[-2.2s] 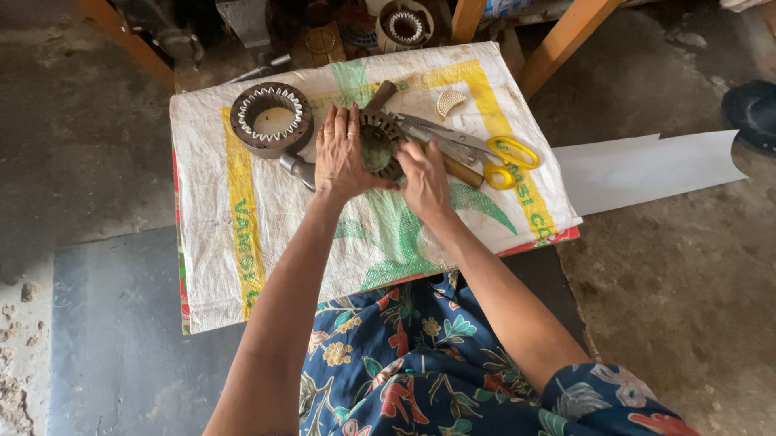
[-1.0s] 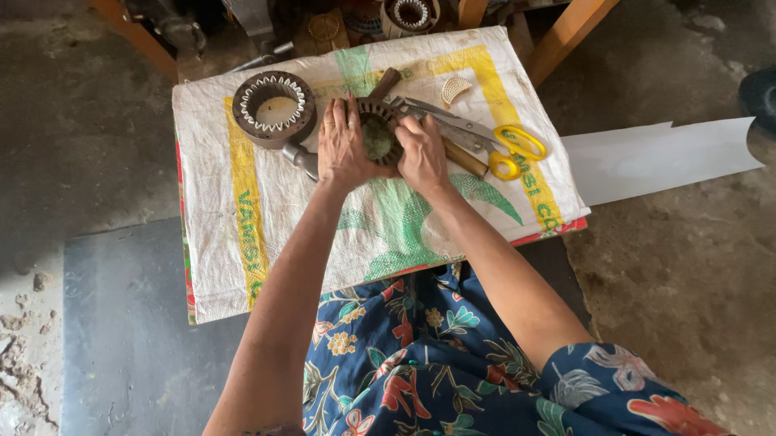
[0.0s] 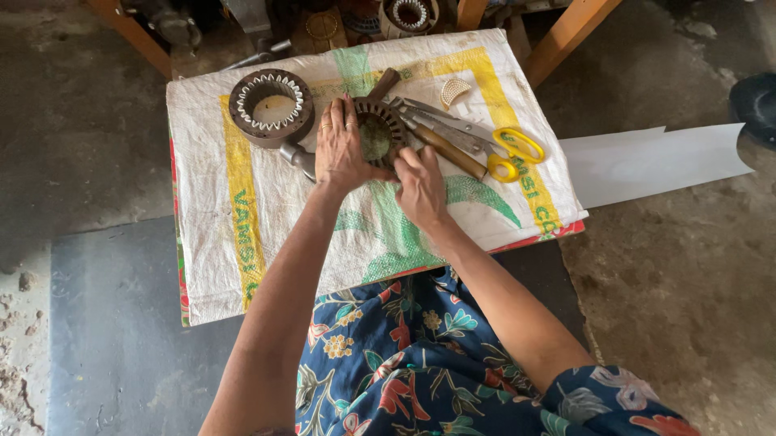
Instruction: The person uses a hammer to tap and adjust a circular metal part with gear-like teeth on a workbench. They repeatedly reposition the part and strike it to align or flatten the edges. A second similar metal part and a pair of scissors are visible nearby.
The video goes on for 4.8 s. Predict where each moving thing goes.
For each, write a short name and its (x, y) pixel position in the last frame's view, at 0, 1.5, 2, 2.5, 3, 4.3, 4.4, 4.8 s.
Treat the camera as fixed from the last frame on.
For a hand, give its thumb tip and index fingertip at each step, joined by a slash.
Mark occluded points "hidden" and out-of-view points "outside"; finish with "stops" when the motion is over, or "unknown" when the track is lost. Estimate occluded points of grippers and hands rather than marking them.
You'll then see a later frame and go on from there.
small wooden-handled hammer: (440, 145) (440, 145) (439, 144) (437, 139) (410, 131) (411, 140) (415, 136) (411, 144)
left hand: (392, 184)/(341, 94) (344, 127)/(321, 118) (388, 190)/(329, 96) stops
right hand: (413, 174)/(403, 160) (430, 159)/(424, 141) (432, 151)/(440, 135) (441, 149)/(447, 133) (424, 137)/(424, 141) (417, 150)/(413, 137) (419, 140)/(417, 124) (416, 150)/(415, 135)

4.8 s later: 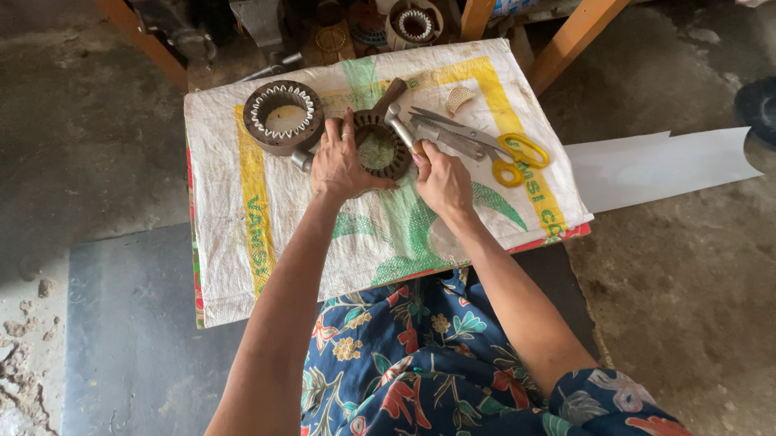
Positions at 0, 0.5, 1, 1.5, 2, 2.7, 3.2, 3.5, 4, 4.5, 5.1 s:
small wooden-handled hammer: (418, 150) (419, 145) (421, 148) (426, 154) (431, 155) (426, 163) (442, 155) (456, 156) (464, 149) (468, 137) (408, 145)
left hand: (396, 191)/(343, 107) (396, 191)/(343, 108) (395, 192)/(343, 109) (395, 191)/(344, 108) (395, 190)/(343, 106) (394, 188)/(342, 104) (393, 190)/(345, 108) (363, 137)/(380, 105) (365, 121)/(347, 116) (395, 181)/(344, 100) (398, 189)/(343, 102)
right hand: (423, 156)/(422, 142) (425, 156)/(423, 139) (424, 154)/(421, 145) (430, 159)/(429, 146) (439, 165)/(435, 155) (429, 169)/(429, 161) (444, 159)/(442, 154) (460, 162)/(464, 147) (463, 160)/(476, 143) (468, 146)/(481, 133) (404, 165)/(412, 130)

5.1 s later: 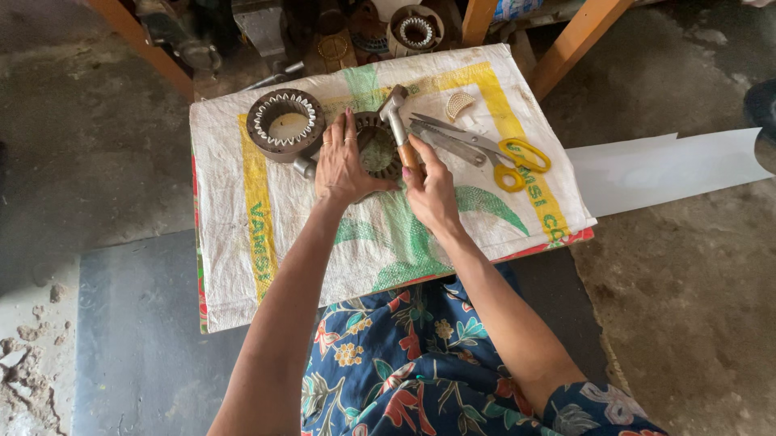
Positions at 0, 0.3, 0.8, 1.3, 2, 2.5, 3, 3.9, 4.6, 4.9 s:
small wooden-handled hammer: (407, 151) (404, 152) (415, 152) (422, 156) (424, 162) (432, 151) (427, 167) (448, 152) (456, 152) (454, 148)
left hand: (398, 194)/(342, 110) (397, 191)/(343, 107) (395, 191)/(341, 108) (396, 190)/(341, 108) (395, 189)/(341, 108) (397, 187)/(341, 107) (395, 189)/(341, 108) (373, 135)/(363, 98) (344, 123)/(335, 124) (379, 141)/(334, 113)
right hand: (404, 171)/(411, 136) (406, 167)/(407, 136) (414, 165)/(417, 133) (422, 170)/(426, 138) (424, 178)/(428, 145) (434, 169)/(437, 134) (427, 181)/(427, 145) (454, 170)/(453, 138) (457, 169)/(465, 135) (458, 165)/(465, 134)

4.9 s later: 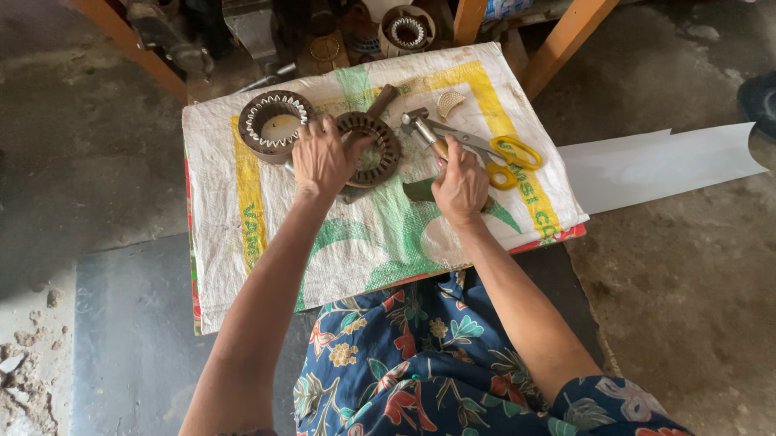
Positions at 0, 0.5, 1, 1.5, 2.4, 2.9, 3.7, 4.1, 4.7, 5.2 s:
bare slotted metal stator ring: (365, 149) (363, 149) (363, 150) (364, 149) (362, 146) (363, 147) (363, 147) (363, 153) (395, 157) (378, 158)
small wooden-handled hammer: (443, 149) (407, 162) (412, 148) (413, 151) (409, 177) (411, 180) (404, 192) (446, 143) stops
left hand: (369, 143)/(323, 117) (388, 192)/(333, 116) (387, 192)/(333, 116) (388, 190)/(333, 115) (387, 187)/(332, 114) (386, 188)/(332, 113) (386, 188)/(331, 114) (355, 140)/(322, 117) (376, 138)/(390, 131) (375, 134)/(388, 132)
right hand: (448, 165)/(453, 134) (409, 172)/(409, 152) (416, 162)/(416, 130) (419, 165)/(416, 134) (409, 184)/(405, 153) (412, 188)/(406, 157) (413, 203)/(406, 172) (449, 162)/(454, 124) (450, 159)/(457, 137) (449, 159)/(456, 140)

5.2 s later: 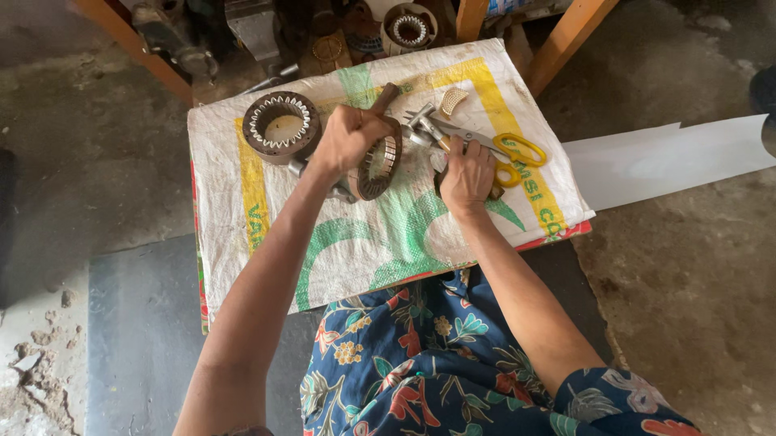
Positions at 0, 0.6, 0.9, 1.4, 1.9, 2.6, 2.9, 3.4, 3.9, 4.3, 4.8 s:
bare slotted metal stator ring: (377, 157) (362, 147) (364, 151) (363, 152) (365, 150) (367, 151) (366, 149) (364, 151) (367, 147) stops
small wooden-handled hammer: (447, 144) (448, 143) (448, 138) (409, 150) (407, 148) (409, 152) (416, 154) (408, 167) (414, 166) (414, 173) (415, 180)
left hand: (374, 134)/(387, 131) (338, 107)/(340, 94) (371, 143)/(332, 99) (384, 191)/(313, 119) (389, 197)/(322, 119) (389, 193)/(328, 116) (388, 192)/(328, 115) (386, 193)/(326, 115) (379, 199)/(324, 116) (381, 191)/(322, 115) (376, 191)/(322, 116)
right hand: (450, 156)/(457, 137) (449, 153)/(456, 136) (454, 156)/(458, 130) (411, 160)/(413, 146) (408, 161)/(410, 135) (412, 162)/(410, 136) (416, 165)/(415, 137) (409, 174)/(407, 148) (411, 178)/(409, 147) (417, 184)/(413, 154) (420, 192)/(416, 164)

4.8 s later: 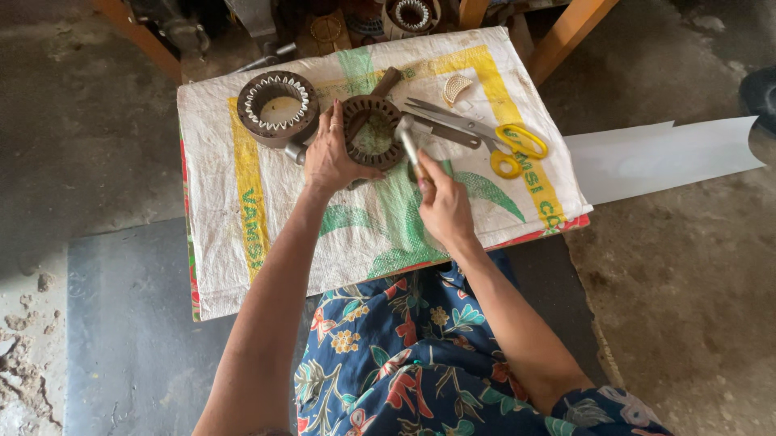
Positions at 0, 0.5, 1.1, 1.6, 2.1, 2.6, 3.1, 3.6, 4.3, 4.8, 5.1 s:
small wooden-handled hammer: (422, 173) (416, 178) (415, 173) (412, 176) (403, 169) (392, 168) (387, 162) (388, 150) (394, 134) (402, 132) (383, 152)
right hand: (427, 186)/(424, 157) (422, 190)/(413, 157) (416, 180)/(407, 149) (415, 184)/(407, 154) (408, 183)/(400, 151) (398, 177)/(387, 145) (393, 172)/(380, 142) (392, 158)/(382, 133) (400, 143)/(394, 117) (399, 131)/(396, 111) (388, 159)/(378, 136)

